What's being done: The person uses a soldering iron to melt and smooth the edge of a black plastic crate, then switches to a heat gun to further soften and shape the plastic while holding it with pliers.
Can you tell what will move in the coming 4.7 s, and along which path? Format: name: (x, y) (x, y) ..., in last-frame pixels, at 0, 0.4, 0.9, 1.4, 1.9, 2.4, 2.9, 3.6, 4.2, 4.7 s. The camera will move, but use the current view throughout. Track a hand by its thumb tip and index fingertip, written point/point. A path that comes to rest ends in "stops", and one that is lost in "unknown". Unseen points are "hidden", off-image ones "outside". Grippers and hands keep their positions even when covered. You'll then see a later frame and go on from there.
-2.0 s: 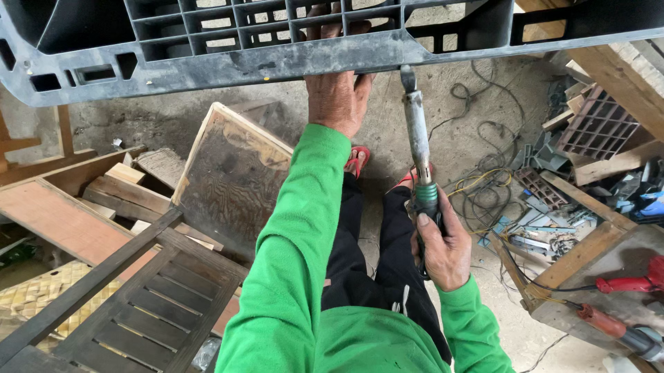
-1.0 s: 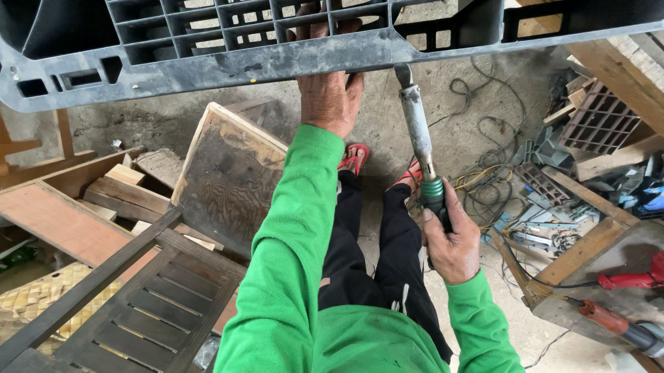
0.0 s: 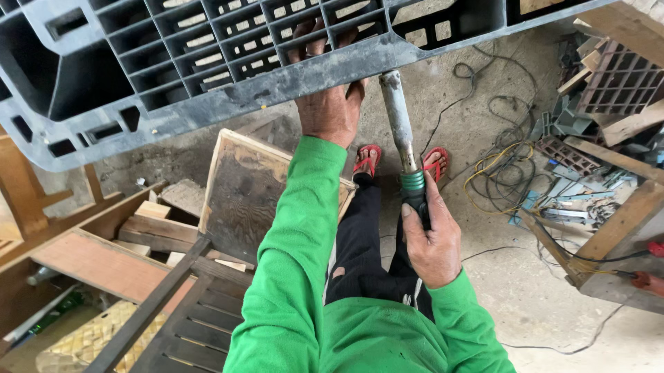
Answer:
soldering iron with green and black handle: (409, 161) (426, 169) (446, 163) (454, 154) (440, 159) (444, 158) (419, 168) (399, 174) (393, 173) (406, 175)
left hand: (368, 76)/(353, 33) (371, 75)/(353, 34) (371, 77)/(352, 39) (370, 76)/(349, 50) (369, 80)/(350, 47) (368, 76)/(357, 41) (368, 77)/(360, 34) (371, 86)/(360, 48) (364, 87)/(357, 48) (364, 85)/(355, 51)
right hand: (406, 209)/(427, 173) (425, 214)/(440, 181) (450, 202)/(462, 171) (462, 188)/(475, 157) (447, 200)/(459, 164) (449, 199)/(459, 164) (417, 213)/(436, 178) (388, 221)/(414, 189) (383, 224)/(406, 190) (398, 218)/(424, 188)

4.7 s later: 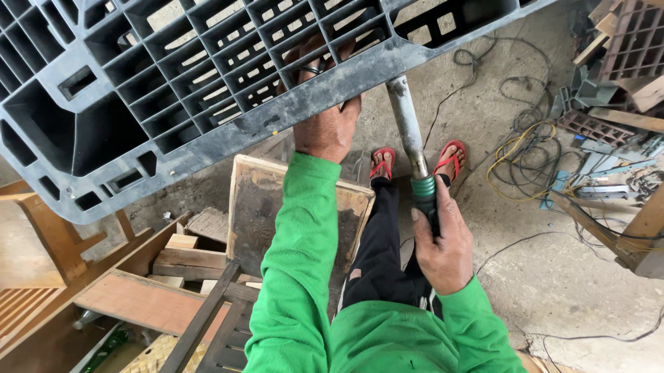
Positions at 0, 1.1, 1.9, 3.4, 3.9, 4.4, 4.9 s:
soldering iron with green and black handle: (419, 168) (451, 158) (459, 152) (449, 139) (446, 140) (469, 128) (485, 121)
left hand: (360, 86)/(346, 54) (364, 87)/(348, 58) (364, 88)/(346, 70) (331, 91)/(310, 67) (333, 87)/(312, 63) (331, 87)/(311, 66) (329, 93)/(311, 69)
right hand: (418, 213)/(440, 177) (456, 200)/(467, 163) (467, 187)/(477, 156) (470, 178)/(469, 140) (466, 185)/(467, 147) (502, 165)/(495, 130) (522, 157)/(514, 125)

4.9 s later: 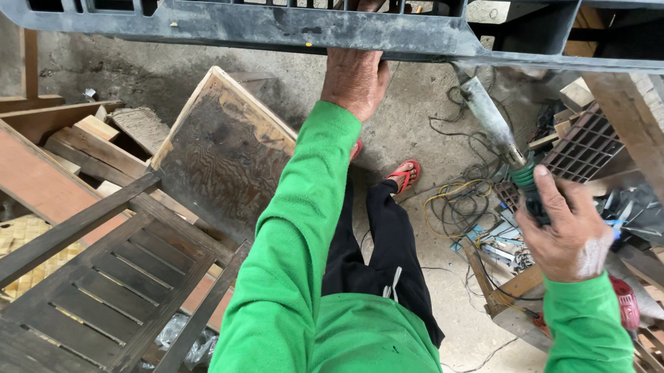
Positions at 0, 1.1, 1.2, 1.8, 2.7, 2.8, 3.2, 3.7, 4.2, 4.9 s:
soldering iron with green and black handle: (515, 156) (448, 156) (443, 154) (458, 225) (457, 195) (462, 191) (437, 149) (385, 121) (366, 133) (363, 127)
left hand: (386, 62)/(390, 28) (390, 58)/(392, 21) (390, 58)/(391, 23) (341, 122)/(352, 89) (265, 14)/(269, 1) (266, 21)/(270, 2) (259, 28)/(264, 22) (263, 23)/(266, 27) (311, 72)/(318, 65) (328, 52)/outside
right hand: (523, 201)/(540, 169) (438, 202)/(465, 170) (431, 201)/(458, 170) (438, 282)/(458, 246) (453, 263)/(476, 216) (458, 255)/(482, 207) (431, 208)/(458, 166) (377, 167)/(405, 127) (343, 175)/(378, 153) (341, 171)/(375, 143)

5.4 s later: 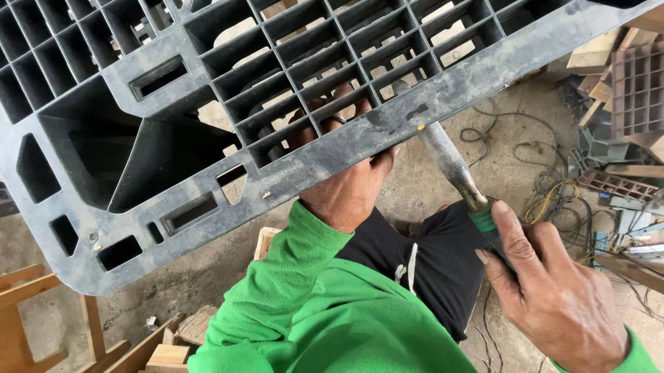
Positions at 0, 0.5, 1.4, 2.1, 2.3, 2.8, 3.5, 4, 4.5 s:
soldering iron with green and black handle: (476, 200) (483, 204) (491, 217) (492, 218) (490, 217) (499, 222) (512, 214) (503, 220) (498, 236)
right hand: (487, 265)/(501, 202) (492, 270)/(513, 206) (501, 284)/(519, 219) (497, 284)/(518, 216) (500, 286)/(520, 221) (505, 285)/(528, 223) (533, 280)/(542, 218) (512, 280)/(525, 225) (510, 302)/(528, 242)

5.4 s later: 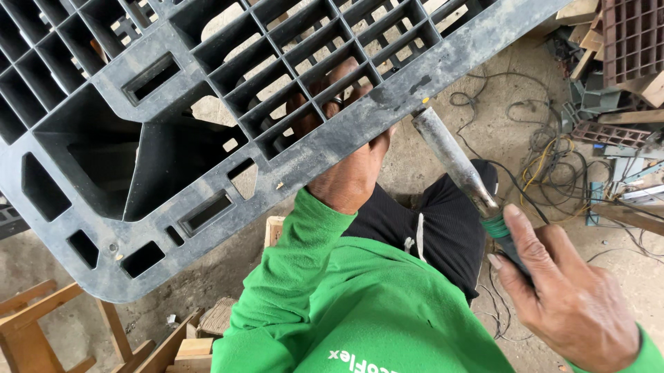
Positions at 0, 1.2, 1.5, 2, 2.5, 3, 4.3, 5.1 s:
soldering iron with green and black handle: (487, 206) (477, 210) (473, 209) (464, 206) (464, 206) (472, 213) (464, 214) (467, 222)
left hand: (394, 124)/(370, 91) (392, 130)/(377, 114) (387, 128)/(379, 108) (391, 123)/(372, 90) (384, 126)/(371, 112) (391, 127)/(381, 110) (393, 126)/(377, 104) (388, 123)/(377, 100)
right hand: (498, 272)/(518, 207) (487, 268)/(505, 212) (480, 267)/(501, 210) (467, 258)/(489, 205) (465, 257)/(488, 206) (474, 261)/(495, 217) (465, 264)/(489, 216) (469, 267)/(491, 226)

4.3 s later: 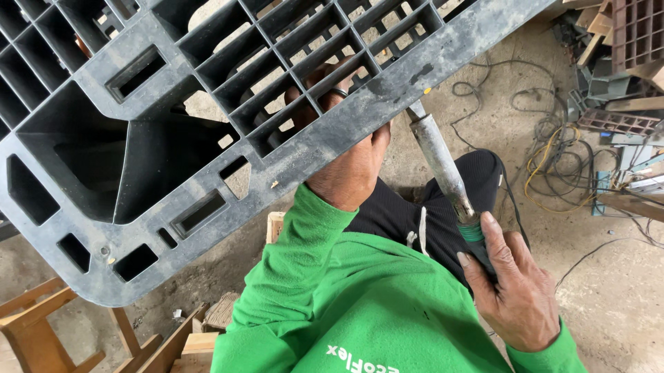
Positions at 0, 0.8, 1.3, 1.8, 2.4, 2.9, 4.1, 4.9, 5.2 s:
soldering iron with green and black handle: (464, 210) (467, 219) (470, 212) (470, 207) (469, 211) (469, 211) (469, 179) (458, 204) (454, 203)
left hand: (391, 121)/(375, 99) (386, 117)/(374, 94) (380, 121)/(368, 81) (376, 122)/(362, 86) (377, 126)/(367, 113) (377, 125)/(366, 111) (379, 129)/(368, 103) (403, 222)/(409, 196) (423, 195)/(460, 219)
right hand: (464, 261)/(489, 212) (469, 264)/(491, 222) (476, 258)/(492, 211) (478, 251)/(489, 204) (474, 253)/(492, 211) (475, 250)/(491, 209) (478, 207)/(487, 177) (497, 277)/(472, 207) (513, 248)/(456, 175)

